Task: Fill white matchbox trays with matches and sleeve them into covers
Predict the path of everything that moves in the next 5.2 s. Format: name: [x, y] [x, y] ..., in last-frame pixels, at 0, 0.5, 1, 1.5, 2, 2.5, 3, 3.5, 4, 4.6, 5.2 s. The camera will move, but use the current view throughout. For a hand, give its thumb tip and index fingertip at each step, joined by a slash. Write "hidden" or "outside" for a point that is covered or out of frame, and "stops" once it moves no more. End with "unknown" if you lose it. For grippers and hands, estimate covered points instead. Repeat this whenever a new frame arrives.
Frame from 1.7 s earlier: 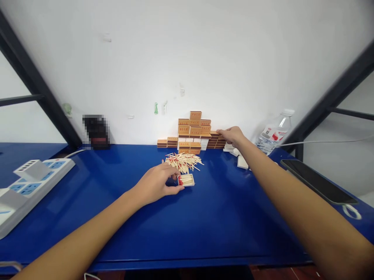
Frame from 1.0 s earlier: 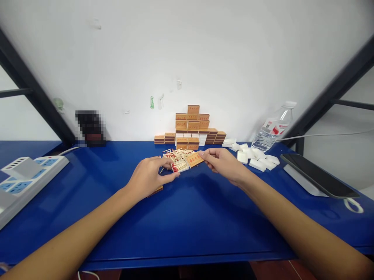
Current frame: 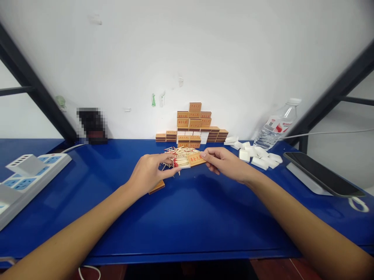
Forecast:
orange matchbox cover: [196, 159] [193, 158] [186, 163] [178, 166] [156, 135] [156, 132] [159, 133] stops
orange matchbox cover: [158, 187] [158, 187] [158, 187] [158, 187] [158, 187] [158, 187] [158, 187] [161, 182] [173, 166] [152, 165] [148, 170]
white matchbox tray: [244, 156] [244, 156] [244, 156] [244, 156] [244, 156] [244, 156] [244, 156] [244, 155] [244, 154] [233, 150] [194, 185]
left hand: [179, 169]/[176, 159] [179, 168]/[177, 157] [181, 167]/[182, 154] [182, 173]/[181, 154] [167, 139]/[158, 140] [167, 135]/[152, 137] [164, 137]/[150, 137] [159, 194]/[151, 186] [172, 174]/[170, 168] [153, 171]/[150, 168] [177, 183]/[173, 170]
right hand: [198, 153]/[208, 165] [197, 152]/[200, 153] [186, 165]/[183, 168] [183, 170]/[182, 182] [190, 164]/[197, 175] [192, 161]/[197, 170] [194, 158]/[198, 166] [215, 144]/[216, 150] [242, 146]/[250, 150] [234, 155]/[235, 157] [195, 190]/[199, 189]

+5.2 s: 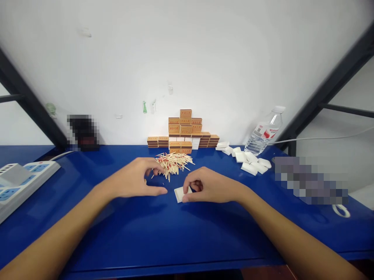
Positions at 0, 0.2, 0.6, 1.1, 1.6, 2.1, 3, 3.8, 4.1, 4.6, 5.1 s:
white matchbox tray: [182, 194] [184, 192] [185, 191] [188, 202] [186, 199] [179, 187] [179, 184] stops
bunch of red-tipped matches: hidden hidden hidden [170, 165] [178, 168] [190, 165] [183, 183] [181, 182] stops
left hand: [165, 191]/[163, 177] [179, 201]/[173, 184] [183, 202]/[178, 192] [184, 211]/[183, 199] [183, 208]/[181, 199] [177, 193]/[174, 189] [175, 191]/[171, 187] [175, 189]/[171, 185] stops
right hand: [183, 198]/[187, 197] [188, 171]/[191, 174] [169, 165]/[182, 173] [162, 164]/[173, 162] [177, 170]/[183, 167] [186, 167]/[195, 166] [186, 180]/[188, 180] [186, 177]/[188, 178] [189, 192]/[194, 184] [186, 179]/[190, 180] [183, 176]/[186, 179]

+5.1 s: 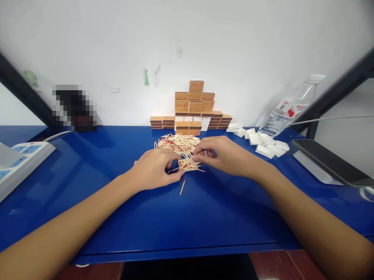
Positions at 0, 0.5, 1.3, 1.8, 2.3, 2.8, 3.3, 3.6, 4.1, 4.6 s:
right hand: [193, 158]/[195, 161] [201, 168]/[205, 167] [201, 161]/[196, 166] [196, 161]/[197, 167] [200, 171]/[203, 172] [195, 160]/[194, 165] [192, 155]/[195, 160] [195, 154]/[197, 158] [195, 157]/[198, 161] [194, 157]/[194, 161]

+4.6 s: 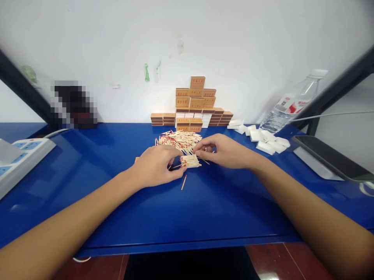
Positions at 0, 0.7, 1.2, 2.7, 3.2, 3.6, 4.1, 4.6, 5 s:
right hand: [195, 154]/[195, 158] [188, 147]/[194, 151] [189, 152]/[193, 156] [196, 160]/[194, 162] [191, 166]/[188, 167] [191, 165]/[187, 166] [190, 169]/[191, 166] stops

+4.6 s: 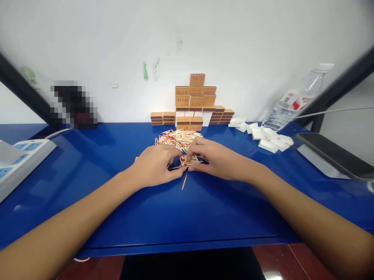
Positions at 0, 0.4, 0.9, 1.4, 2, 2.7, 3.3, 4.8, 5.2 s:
left hand: [184, 167]/[176, 166] [185, 167]/[178, 165] [183, 167]/[176, 166] [184, 169]/[179, 165] [184, 169]/[178, 166] [184, 169]/[177, 167] [184, 168]/[178, 165] [180, 154]/[175, 159] [175, 144]/[174, 146]
right hand: [190, 168]/[189, 163] [190, 168]/[191, 165] [187, 170]/[187, 165] [187, 170]/[187, 165] [188, 168]/[189, 168] [187, 170]/[189, 167] [188, 150]/[193, 150] [195, 148]/[199, 149] [194, 148]/[198, 149]

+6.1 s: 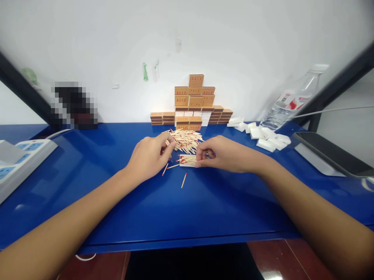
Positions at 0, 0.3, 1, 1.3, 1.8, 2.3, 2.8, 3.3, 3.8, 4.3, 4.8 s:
right hand: [195, 166]/[201, 166] [192, 161]/[197, 163] [190, 163]/[194, 164] [191, 159]/[192, 162] [192, 159]/[194, 163] [189, 157]/[193, 161] [189, 159]/[193, 162] [191, 157]/[197, 160] [191, 156]/[195, 158] [194, 156]/[198, 160] [196, 152]/[198, 155]

